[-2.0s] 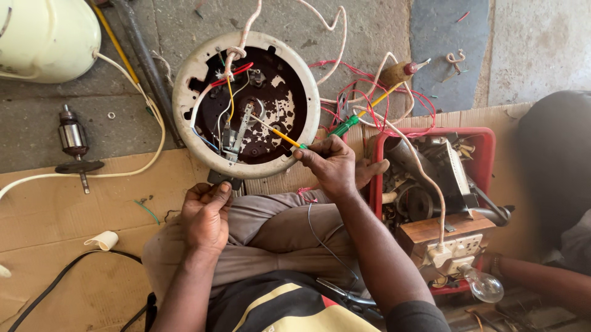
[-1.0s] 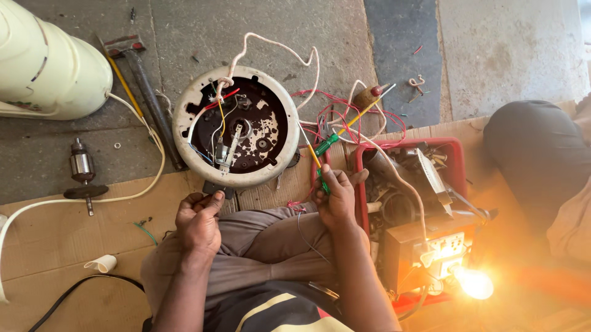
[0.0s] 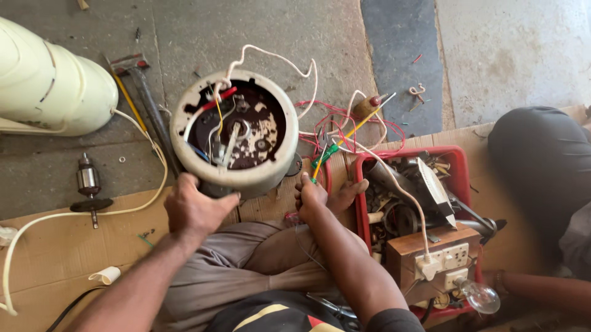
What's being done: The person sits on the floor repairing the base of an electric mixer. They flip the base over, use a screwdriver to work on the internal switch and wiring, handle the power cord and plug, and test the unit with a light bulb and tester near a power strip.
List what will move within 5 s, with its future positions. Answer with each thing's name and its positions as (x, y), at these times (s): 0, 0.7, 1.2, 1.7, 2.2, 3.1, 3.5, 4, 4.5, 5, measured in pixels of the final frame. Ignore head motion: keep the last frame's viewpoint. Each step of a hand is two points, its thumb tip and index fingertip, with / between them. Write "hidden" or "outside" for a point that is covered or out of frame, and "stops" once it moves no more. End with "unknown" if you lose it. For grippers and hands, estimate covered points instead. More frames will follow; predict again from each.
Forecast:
round grey metal appliance base: (235, 135) (264, 126) (257, 140) (258, 147) stops
yellow screwdriver with green handle: (318, 168) (240, 79) (216, 110) (265, 151) (255, 151) hidden hidden hidden hidden hidden
left hand: (242, 186)/(207, 174) (204, 170)/(220, 168) (214, 186)/(233, 188) (214, 194)/(225, 184) (208, 196)/(227, 182) (218, 195)/(233, 184) (225, 200)/(234, 189) (229, 201)/(232, 192) (209, 195)/(226, 182) (212, 195)/(227, 182)
right hand: (302, 168)/(300, 177) (226, 125)/(233, 124) (210, 138)/(220, 125) (272, 149)/(271, 145) (260, 149)/(261, 145) (257, 156)/(258, 152) (261, 149)/(260, 146) (255, 155)/(260, 150) (253, 157)/(259, 152) (260, 152)/(260, 148)

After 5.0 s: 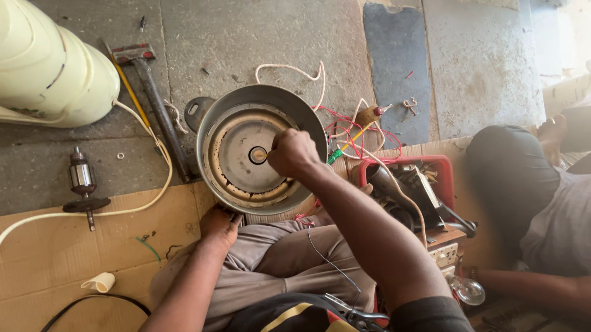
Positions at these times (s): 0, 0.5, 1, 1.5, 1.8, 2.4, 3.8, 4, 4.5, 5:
left hand: (218, 197)/(231, 183) (223, 196)/(235, 181) (212, 199)/(227, 187) (232, 201)/(242, 191) (222, 195)/(237, 181) (223, 199)/(235, 184) (223, 197)/(237, 183) (221, 202)/(233, 187) (227, 199)/(230, 196) (225, 198)/(228, 195)

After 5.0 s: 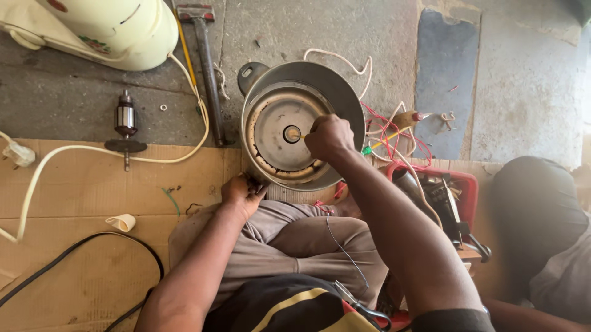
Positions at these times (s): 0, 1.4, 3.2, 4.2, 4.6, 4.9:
round grey metal appliance base: (302, 125) (311, 131) (297, 137) (285, 127) (279, 125) (312, 111)
yellow screwdriver with green handle: (303, 136) (302, 136) (328, 292) stops
white power plug with cord: hidden hidden (433, 281) (424, 281) (420, 280) (441, 281)
left hand: (248, 171)/(253, 168) (257, 174)/(258, 168) (257, 179)/(251, 166) (307, 200)/(300, 192) (305, 188)/(291, 184) (310, 124)/(297, 118)
right hand: (312, 137)/(311, 133) (312, 136)/(313, 132) (423, 291)/(436, 295) (412, 280)/(422, 291) (407, 281)/(414, 286) (446, 286)/(447, 286)

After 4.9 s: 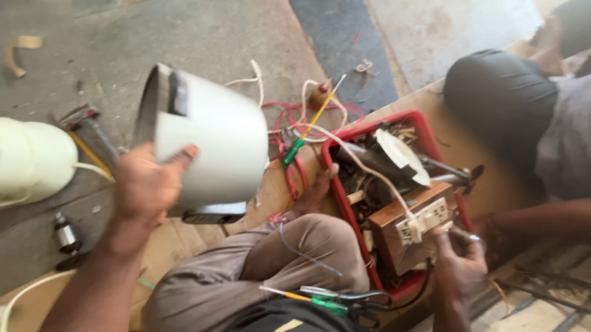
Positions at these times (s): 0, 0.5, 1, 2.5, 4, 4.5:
round grey metal appliance base: (203, 143) (213, 178) (228, 166) (207, 181) (209, 170) (210, 170)
left hand: (194, 159)/(188, 159) (121, 208)/(149, 187) (166, 210)/(185, 200) (230, 233)/(179, 194) (240, 233)/(171, 194) (232, 221)/(166, 196)
right hand: (428, 227)/(435, 225) (278, 189)/(270, 189) (264, 193)/(273, 180) (365, 312)/(363, 299) (231, 200)/(224, 186) (248, 240)/(206, 182)

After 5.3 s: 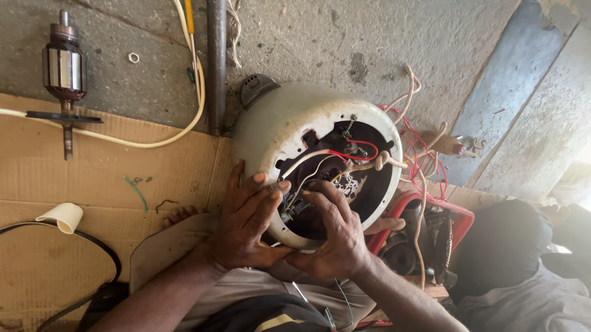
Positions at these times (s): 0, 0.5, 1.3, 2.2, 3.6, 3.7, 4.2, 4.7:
round grey metal appliance base: (318, 164) (317, 166) (321, 180) (274, 144) (260, 134) (259, 134) (257, 134) (262, 134)
white power plug with cord: (414, 330) (414, 330) (414, 330) (414, 330) (389, 311) (387, 311) (384, 307) (400, 319)
left hand: (302, 246)/(278, 191) (303, 247)/(279, 189) (302, 247)/(277, 185) (203, 207)/(203, 197) (181, 206)/(178, 196) (180, 206)/(177, 195) (177, 201)/(166, 192) (184, 206)/(176, 201)
right hand: (293, 254)/(307, 193) (293, 254)/(308, 194) (312, 249)/(342, 187) (413, 319)/(414, 314) (368, 304)/(384, 300) (370, 303)/(385, 300) (372, 305)/(384, 303) (367, 301)/(375, 293)

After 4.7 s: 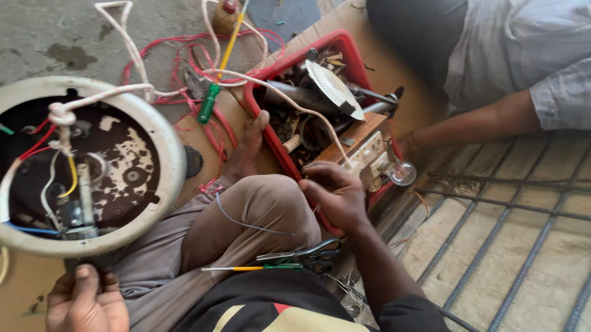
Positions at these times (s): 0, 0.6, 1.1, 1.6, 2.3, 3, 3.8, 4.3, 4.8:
round grey metal appliance base: (81, 166) (103, 151) (103, 151) (98, 153) (44, 114) (113, 112) (110, 118) (103, 121) (100, 118)
left hand: (86, 273)/(72, 276) (110, 256)/(92, 265) (111, 253)/(95, 263) (142, 234)/(75, 247) (80, 189)/(44, 205) (87, 195)/(112, 182) (116, 198)/(111, 185) (114, 193)/(105, 183) (113, 195)/(106, 182)
right hand: (304, 185)/(308, 171) (276, 178)/(277, 165) (272, 177)/(273, 164) (191, 146)/(192, 156) (156, 78)/(152, 73) (45, 158)/(6, 117) (330, 176)/(325, 159) (356, 225)/(351, 221) (336, 255)/(329, 249)

